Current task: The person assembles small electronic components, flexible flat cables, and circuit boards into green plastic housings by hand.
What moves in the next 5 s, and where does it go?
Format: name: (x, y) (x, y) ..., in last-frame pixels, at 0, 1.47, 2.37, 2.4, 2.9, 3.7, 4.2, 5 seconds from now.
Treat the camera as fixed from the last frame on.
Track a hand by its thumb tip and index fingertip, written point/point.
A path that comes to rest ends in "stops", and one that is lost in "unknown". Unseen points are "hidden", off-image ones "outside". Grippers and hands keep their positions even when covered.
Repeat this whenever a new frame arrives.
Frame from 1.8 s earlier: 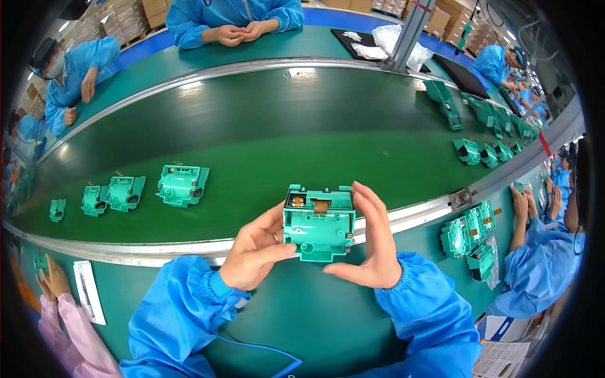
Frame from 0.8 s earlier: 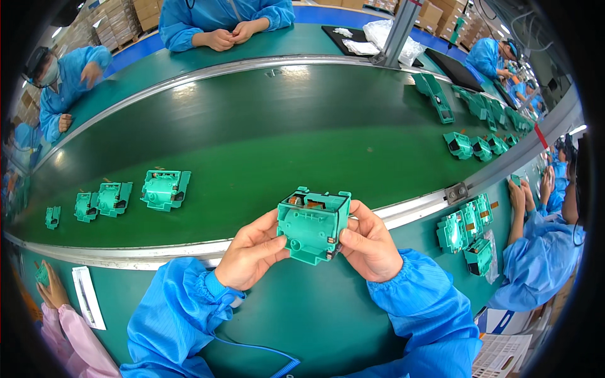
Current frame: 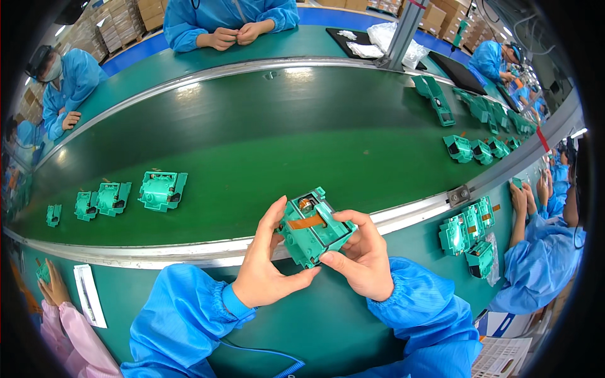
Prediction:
green plastic housing with flex cable: (314, 229) (263, 201) (199, 187) stops
green plastic housing with flex cable: (458, 148) (458, 148) (458, 148) (458, 148) (456, 152) (315, 239) (310, 235) (309, 219)
left hand: (315, 272)/(282, 200) (235, 228)/(231, 184) (272, 230)/(261, 190) (280, 235)/(275, 197) (302, 247)/(308, 220) (278, 241)/(299, 219) (270, 237)/(291, 214) (292, 248)/(277, 191)
right hand: (323, 258)/(335, 212) (330, 272)/(334, 256) (373, 229)/(375, 184) (385, 215)/(389, 163) (461, 168)/(457, 141) (320, 273)/(329, 209) (326, 263)/(338, 211) (340, 233)/(333, 192)

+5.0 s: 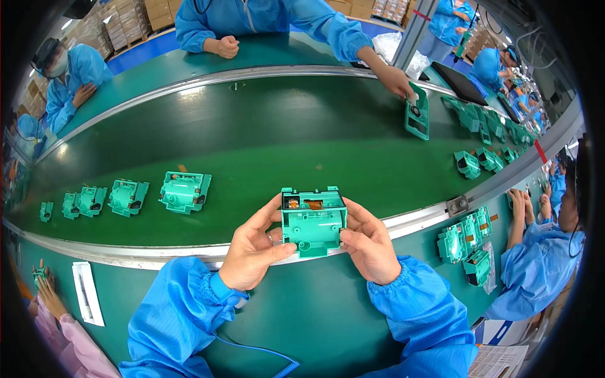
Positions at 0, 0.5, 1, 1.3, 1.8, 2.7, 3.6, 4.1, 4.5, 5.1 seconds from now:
green plastic housing with flex cable: (313, 221) (309, 217) (315, 228) (311, 223) (285, 236) (230, 188) (198, 193) stops
green plastic housing with flex cable: (466, 163) (466, 163) (466, 163) (466, 163) (466, 163) (466, 163) (424, 148) (312, 238) (317, 231) (315, 222)
left hand: (295, 248)/(282, 193) (291, 242)/(282, 192) (293, 253)/(289, 196) (301, 261)/(289, 196) (239, 225)/(301, 221) (239, 201)/(217, 168) (315, 265)/(316, 235) (280, 241)/(295, 215) (297, 252)/(290, 200) (296, 248)/(283, 195)
right hand: (341, 234)/(335, 196) (343, 229)/(330, 199) (345, 255)/(338, 222) (336, 246)/(334, 227) (310, 283)/(342, 214) (407, 194)/(412, 144) (431, 172)/(432, 131) (317, 269)/(339, 206) (324, 261)/(343, 206) (345, 238)/(340, 196)

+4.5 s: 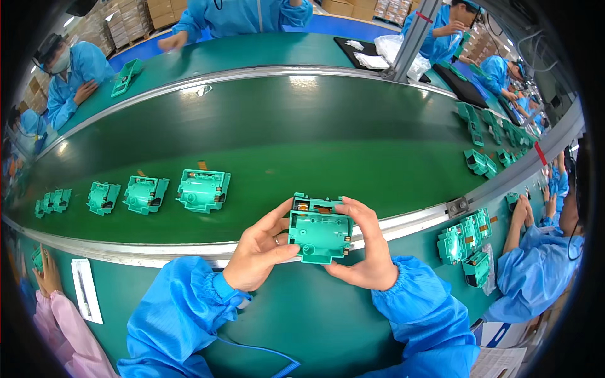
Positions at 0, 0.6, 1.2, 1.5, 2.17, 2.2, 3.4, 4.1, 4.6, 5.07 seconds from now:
green plastic housing with flex cable: (320, 230) (318, 221) (322, 222) (320, 220) (325, 223) (324, 223) (284, 204) (242, 193) (213, 197) (213, 197)
green plastic housing with flex cable: (476, 163) (476, 163) (476, 163) (476, 163) (476, 163) (476, 163) (476, 163) (476, 163) (466, 159) (392, 153)
left hand: (299, 251)/(292, 199) (298, 246)/(285, 194) (301, 249)/(288, 193) (301, 247)/(287, 191) (299, 242)/(298, 203) (301, 244)/(298, 203) (285, 230)/(263, 177) (260, 206)/(223, 163) (293, 248)/(291, 220) (310, 256)/(312, 229)
right hand: (325, 260)/(345, 205) (347, 237)/(342, 196) (347, 237)/(342, 199) (347, 234)/(340, 198) (348, 233)/(341, 211) (347, 233)/(341, 212) (343, 236)/(340, 214) (403, 190)/(407, 158) (461, 156)/(459, 148) (400, 182)/(398, 113)

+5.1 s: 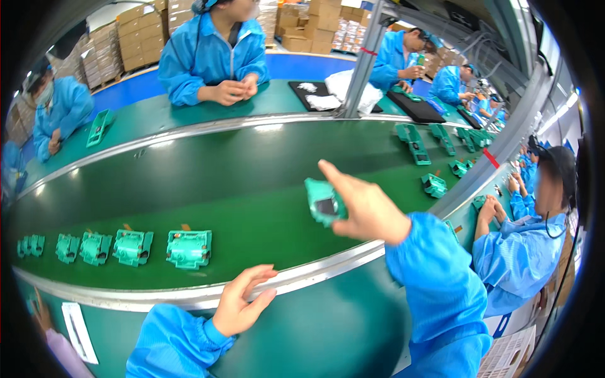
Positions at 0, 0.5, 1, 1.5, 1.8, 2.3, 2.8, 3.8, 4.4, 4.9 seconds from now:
green plastic housing with flex cable: (324, 201) (269, 278) (278, 273) (274, 262) (277, 263) (272, 263) (262, 265) (224, 237) (212, 243) (195, 247)
green plastic housing with flex cable: (434, 185) (434, 185) (434, 185) (434, 185) (434, 185) (434, 185) (434, 185) (434, 185) (417, 188) (352, 198)
left hand: (271, 291)/(270, 269) (241, 280)/(261, 264) (256, 292)/(261, 252) (257, 285)/(252, 244) (261, 286)/(256, 243) (258, 282)/(258, 248) (269, 294)/(237, 249) (232, 251)/(215, 222) (227, 259)/(200, 225) (268, 289)/(260, 259)
right hand: (343, 221)/(331, 163) (280, 302)/(290, 239) (294, 289)/(292, 250) (301, 273)/(295, 237) (301, 270)/(293, 241) (298, 276)/(290, 255) (290, 289)/(285, 270) (312, 270)/(306, 245) (424, 186)/(422, 179) (360, 222)/(355, 178)

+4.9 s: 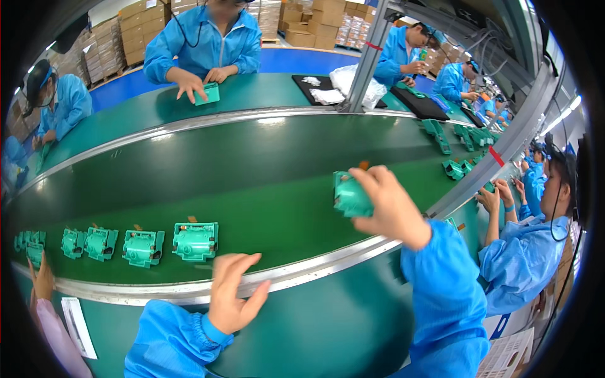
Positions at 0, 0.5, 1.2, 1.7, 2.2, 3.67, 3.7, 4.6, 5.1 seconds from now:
green plastic housing with flex cable: (353, 194) (278, 264) (272, 256) (274, 259) (272, 255) (248, 257) (246, 254) (206, 246) (193, 248)
left hand: (264, 287)/(256, 256) (264, 288)/(256, 247) (257, 277)/(244, 245) (258, 277)/(249, 246) (260, 283)/(243, 246) (228, 261)/(244, 242) (237, 261)/(239, 237) (231, 263)/(219, 234) (289, 312)/(293, 290)
right hand: (361, 219)/(356, 173) (296, 290)/(282, 254) (304, 260)/(292, 239) (302, 261)/(289, 245) (296, 273)/(287, 237) (292, 282)/(296, 263) (293, 281)/(296, 263) (293, 288)/(293, 277) (289, 293)/(285, 283)

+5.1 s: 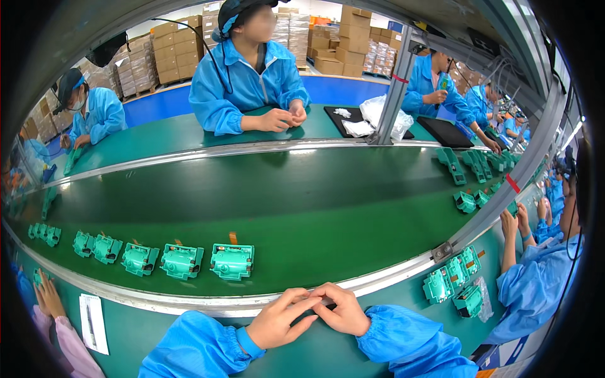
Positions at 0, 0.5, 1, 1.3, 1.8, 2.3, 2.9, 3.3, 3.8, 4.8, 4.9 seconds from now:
left hand: (312, 320)/(318, 300) (312, 319)/(316, 306) (319, 316)/(322, 310) (328, 309)/(329, 304) (331, 304)/(330, 301) (333, 301)/(331, 299) (332, 300)/(330, 299) (326, 303)/(324, 300) stops
right hand: (313, 304)/(310, 295) (310, 311)/(309, 302) (318, 310)/(318, 303) (328, 306)/(327, 299) (329, 303)/(328, 297) (331, 300)/(331, 295) (330, 300)/(329, 295) (328, 301)/(326, 295) (328, 301)/(326, 295) (323, 302)/(320, 295) (323, 302)/(319, 294)

